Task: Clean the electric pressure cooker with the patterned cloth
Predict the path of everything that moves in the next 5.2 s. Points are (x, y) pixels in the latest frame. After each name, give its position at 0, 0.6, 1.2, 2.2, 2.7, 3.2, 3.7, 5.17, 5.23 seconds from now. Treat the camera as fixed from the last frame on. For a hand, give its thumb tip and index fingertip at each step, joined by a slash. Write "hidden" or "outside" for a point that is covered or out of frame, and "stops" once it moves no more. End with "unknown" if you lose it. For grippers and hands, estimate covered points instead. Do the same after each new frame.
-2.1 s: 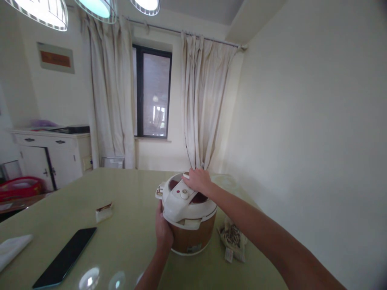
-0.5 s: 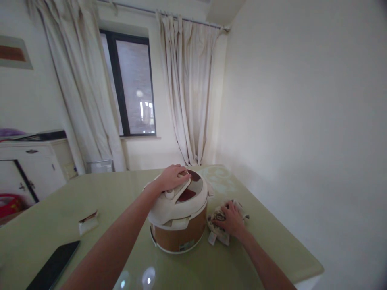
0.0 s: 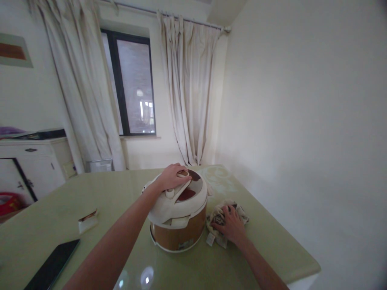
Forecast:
patterned cloth: (225, 223) (202, 187) (165, 166) (198, 177) (197, 180) (200, 182) (198, 186) (209, 198) (207, 196)
white and brown electric pressure cooker: (178, 210) (175, 208) (175, 209) (177, 207) (178, 204) stops
left hand: (191, 176)/(188, 175) (167, 189)/(173, 182) (173, 191)/(173, 179) (167, 193)/(173, 185) (170, 201)/(174, 187) (174, 200)/(177, 186) stops
right hand: (215, 223)/(221, 209) (205, 194)/(207, 181) (166, 169)/(162, 167) (200, 177)/(200, 173) (200, 179)/(200, 174) (201, 181)/(202, 177) (199, 185)/(200, 179) (212, 184)/(210, 181) (209, 185)/(209, 181)

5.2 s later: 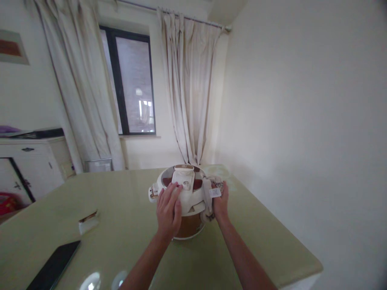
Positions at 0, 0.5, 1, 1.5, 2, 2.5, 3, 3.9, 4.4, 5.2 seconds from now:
patterned cloth: (212, 196) (187, 186) (174, 180) (163, 174) (168, 196) (161, 187) (167, 197) (164, 191) (173, 198) (155, 186)
left hand: (177, 200)/(182, 186) (173, 201)/(169, 184) (169, 176)/(153, 158) (166, 169)/(168, 157) (166, 187)/(168, 175) (168, 176)/(167, 170) (173, 184)/(171, 178) (174, 176)/(172, 175) (179, 205)/(178, 199) (161, 172)/(159, 172)
right hand: (212, 185)/(211, 181) (179, 174)/(184, 169) unknown

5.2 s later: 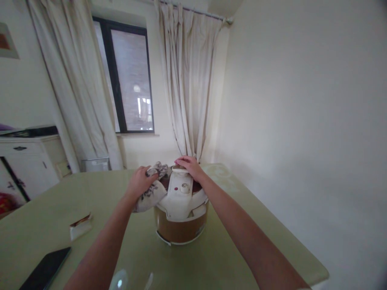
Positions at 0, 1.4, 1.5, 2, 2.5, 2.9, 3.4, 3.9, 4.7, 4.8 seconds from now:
patterned cloth: (151, 189) (159, 238) (159, 242) (184, 233) (207, 231) (157, 229) (152, 231) (164, 231) (178, 198) (174, 200)

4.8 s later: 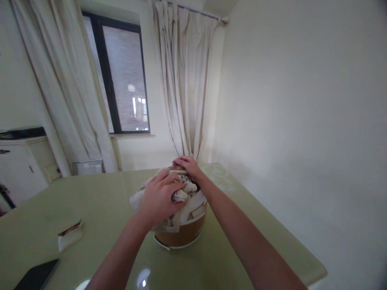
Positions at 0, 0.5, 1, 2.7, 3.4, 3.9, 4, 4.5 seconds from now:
patterned cloth: (171, 203) (160, 220) (159, 220) (146, 237) (189, 238) (202, 235) (196, 240) (151, 230)
left hand: (182, 197)/(183, 191) (177, 233)/(182, 221) (179, 233)/(184, 223) (145, 208)/(145, 217) (198, 241)/(206, 234) (217, 247)/(218, 246) (207, 258)/(208, 256) (152, 235)/(151, 228)

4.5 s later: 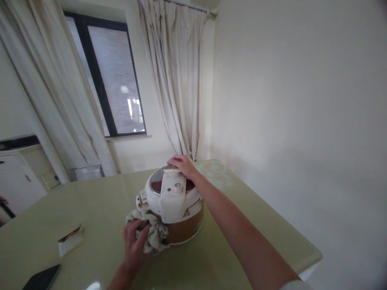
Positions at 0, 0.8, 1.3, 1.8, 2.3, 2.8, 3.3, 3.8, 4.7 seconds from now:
patterned cloth: (150, 230) (194, 229) (174, 238) (189, 234) (197, 231) (154, 234) (166, 271) (219, 264) (231, 234)
left hand: (152, 234)/(150, 228) (212, 236)/(214, 229) (171, 241)/(179, 238) (191, 235)/(198, 231) (212, 236)/(215, 231) (155, 236)/(153, 231) (163, 277)/(170, 262) outside/(211, 242) (215, 212)/(212, 203)
right hand: (168, 161)/(167, 164) (168, 161)/(168, 164) (169, 161)/(168, 165) (168, 162)/(168, 164) (169, 161)/(169, 164) (169, 160)/(169, 164) (183, 197)/(176, 189) (219, 251)/(215, 222) (231, 210)/(229, 202)

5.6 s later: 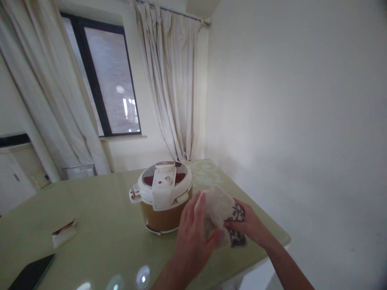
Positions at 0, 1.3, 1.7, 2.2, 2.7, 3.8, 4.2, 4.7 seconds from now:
patterned cloth: (221, 216) (198, 223) (185, 168) (181, 182) (186, 174) (194, 215) (157, 231) (169, 233)
left hand: (216, 226)/(201, 194) (174, 164)/(173, 164) (169, 164)/(173, 164) stops
right hand: (225, 225)/(222, 204) (196, 205)/(196, 202) (180, 169)/(181, 162) (184, 188)/(180, 181) (183, 181)/(182, 173) (191, 211)/(196, 202) (146, 239)/(143, 232) (174, 236)/(168, 225)

